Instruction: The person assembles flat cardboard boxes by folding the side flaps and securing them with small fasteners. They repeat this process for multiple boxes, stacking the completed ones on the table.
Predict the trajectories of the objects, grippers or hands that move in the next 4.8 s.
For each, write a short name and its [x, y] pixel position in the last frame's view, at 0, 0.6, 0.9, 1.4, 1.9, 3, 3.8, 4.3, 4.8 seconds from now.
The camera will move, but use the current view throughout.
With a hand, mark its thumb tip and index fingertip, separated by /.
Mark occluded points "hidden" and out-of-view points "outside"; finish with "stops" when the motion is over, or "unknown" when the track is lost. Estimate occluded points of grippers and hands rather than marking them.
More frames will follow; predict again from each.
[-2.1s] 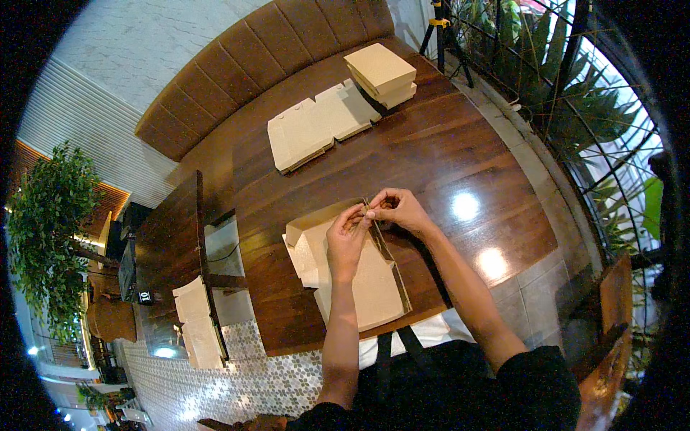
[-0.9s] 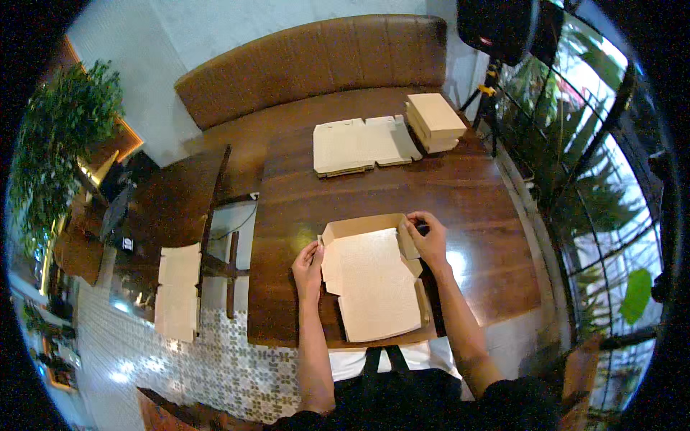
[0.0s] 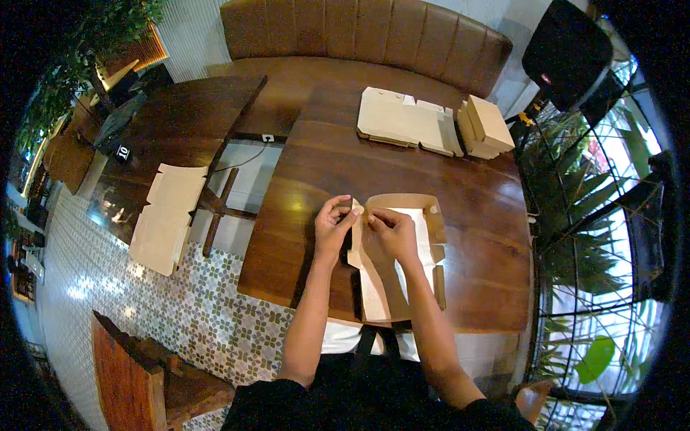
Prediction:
brown cardboard box with hinged lid: [397, 256] [398, 258] [398, 258] [399, 257] [393, 259] [401, 258] [399, 251] [398, 246] [389, 243]
left hand: [356, 212]/[348, 198] [357, 214]/[349, 200] [358, 215]/[352, 201] [359, 212]/[358, 204] [355, 213]/[350, 201] [346, 230]/[347, 228] [354, 231]/[352, 224] [354, 225]/[357, 213] [446, 259]/[429, 256]
right hand: [370, 216]/[369, 212] [362, 215]/[364, 212] [363, 212]/[365, 214] [363, 212]/[363, 210] [390, 223]/[390, 213] [459, 244]/[456, 239] [444, 241]/[443, 238] [433, 252]/[437, 236] [437, 234]/[435, 236]

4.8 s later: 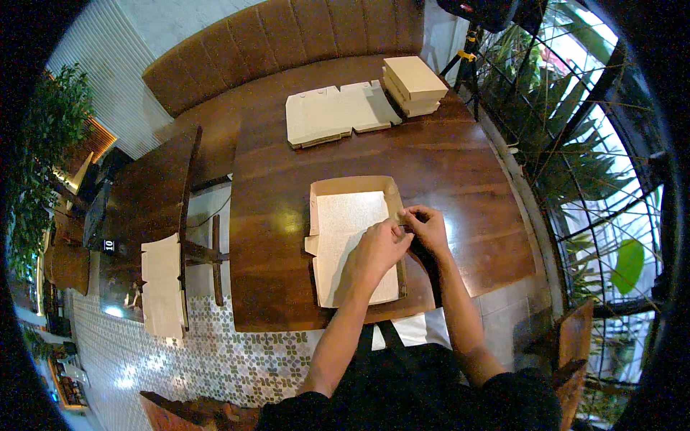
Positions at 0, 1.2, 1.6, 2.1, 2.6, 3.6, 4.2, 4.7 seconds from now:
brown cardboard box with hinged lid: [354, 239] [345, 244] [343, 244] [344, 245] [341, 246] [342, 246] [367, 251] [360, 245]
left hand: [414, 234]/[397, 238] [382, 235]/[383, 237] [384, 242]/[381, 235] [384, 241]/[382, 231] [377, 245]/[377, 236] [386, 242]/[380, 229] [343, 236]/[344, 228] [318, 249]/[307, 239]
right hand: [400, 211]/[401, 214] [394, 235]/[395, 229] [394, 235]/[395, 230] [394, 237]/[395, 231] [391, 242]/[391, 237] [391, 238]/[393, 233] [404, 221]/[407, 216] [389, 248]/[390, 240]

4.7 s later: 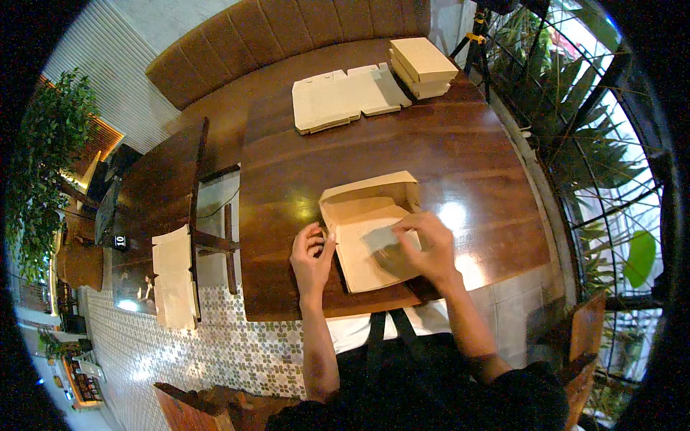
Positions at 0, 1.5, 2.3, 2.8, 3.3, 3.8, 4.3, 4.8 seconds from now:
brown cardboard box with hinged lid: [371, 231] [387, 208] [387, 217] stops
left hand: [328, 236]/[317, 226] [341, 214]/[339, 222] [340, 228]/[336, 228] [335, 222]/[333, 222] [343, 223]/[340, 222] [351, 228]/[345, 225] [351, 228]/[345, 228] [350, 232]/[344, 234]
right hand: [401, 234]/[402, 226] [354, 241]/[356, 236] [353, 235]/[354, 231] [355, 228]/[357, 226] [357, 230]/[362, 225] [364, 224]/[364, 221] [361, 227]/[361, 222] [358, 233]/[358, 226]

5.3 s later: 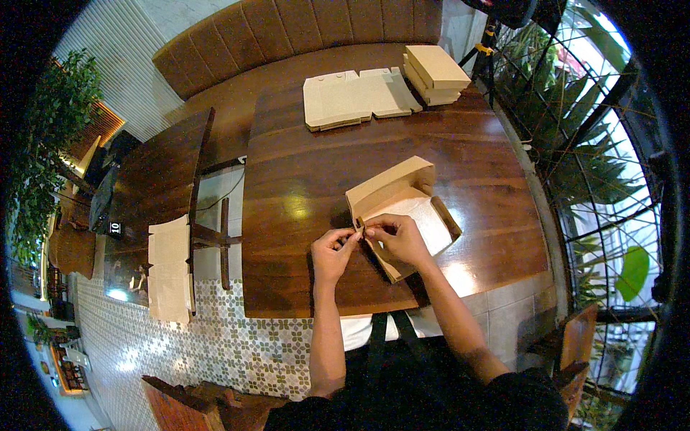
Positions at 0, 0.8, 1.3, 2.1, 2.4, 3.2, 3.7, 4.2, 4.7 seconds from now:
brown cardboard box with hinged lid: [402, 217] [401, 214] [400, 222] [412, 203] [419, 206] stops
bunch of flat cardboard box blanks: [169, 269] [169, 269] [169, 269] [169, 269] [169, 269] [169, 269] [168, 271] [158, 261] [289, 151]
left hand: [358, 234]/[353, 232] [356, 232]/[350, 229] [356, 227]/[347, 226] [371, 243]/[363, 223] [280, 267]/[272, 253] [208, 317]/[204, 317] [180, 312]/[194, 302] [172, 286]/[168, 280] [240, 211]/[240, 200]
right hand: [368, 231]/[368, 227] [363, 228]/[362, 221] [363, 225]/[361, 218] [377, 228]/[375, 195] [379, 247]/[371, 227] [226, 329]/[214, 322] [211, 320]/[201, 313] [217, 296]/[215, 289] [373, 142]/[367, 143]

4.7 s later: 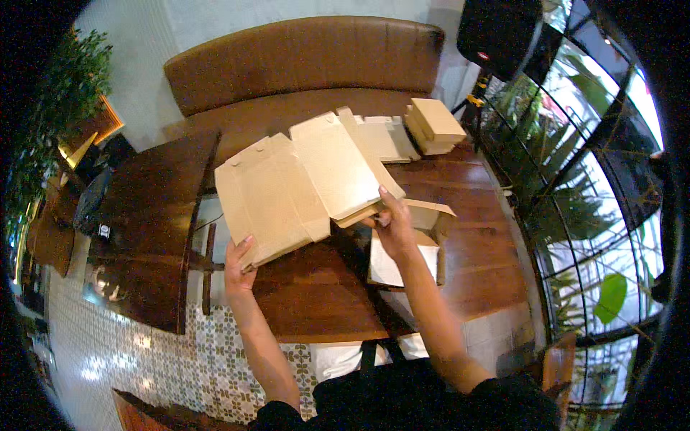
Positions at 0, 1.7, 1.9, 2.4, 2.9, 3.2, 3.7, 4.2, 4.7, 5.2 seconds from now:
brown cardboard box with hinged lid: [414, 244] [414, 244] [382, 236] [368, 224] [373, 222] [369, 226] [366, 227] [379, 232] [382, 232] [391, 229]
bunch of flat cardboard box blanks: [302, 185] [364, 142] stops
left hand: [248, 237]/[246, 226] [348, 235]/[333, 216] [348, 223]/[338, 213] [332, 215]/[328, 198] [336, 219]/[327, 201] [330, 222]/[318, 204] [326, 229]/[320, 205] [335, 229]/[344, 213] [350, 228]/[336, 206] [361, 248]/[340, 204]
right hand: [381, 186]/[372, 186] [457, 270]/[463, 257] [410, 261]/[419, 243] [406, 223]/[411, 209] [415, 226]/[419, 212] [413, 226]/[421, 213] [410, 227]/[414, 214] [415, 222]/[412, 212] [417, 227]/[418, 207] [425, 231]/[429, 202]

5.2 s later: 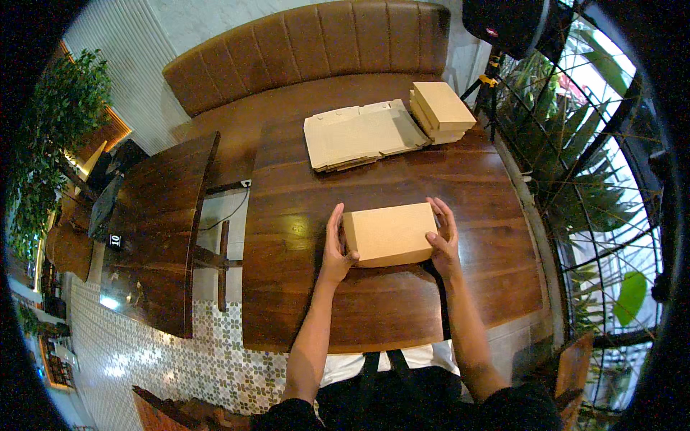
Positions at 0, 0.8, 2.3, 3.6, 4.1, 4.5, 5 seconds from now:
brown cardboard box with hinged lid: [390, 235] [369, 233] [366, 288] [376, 221] [372, 222] [358, 221] [379, 218]
left hand: [359, 256]/[339, 205] [327, 239]/[322, 204] [322, 228]/[330, 215] [370, 251]/[354, 216] [339, 241]/[331, 215] [303, 228]/[312, 214] [351, 247]/[349, 221]
right hand: [431, 234]/[437, 199] [413, 262]/[408, 240] [385, 277]/[381, 226] [415, 235]/[420, 217] [410, 243]/[413, 226] [410, 249]/[410, 231] [413, 234]/[421, 216]

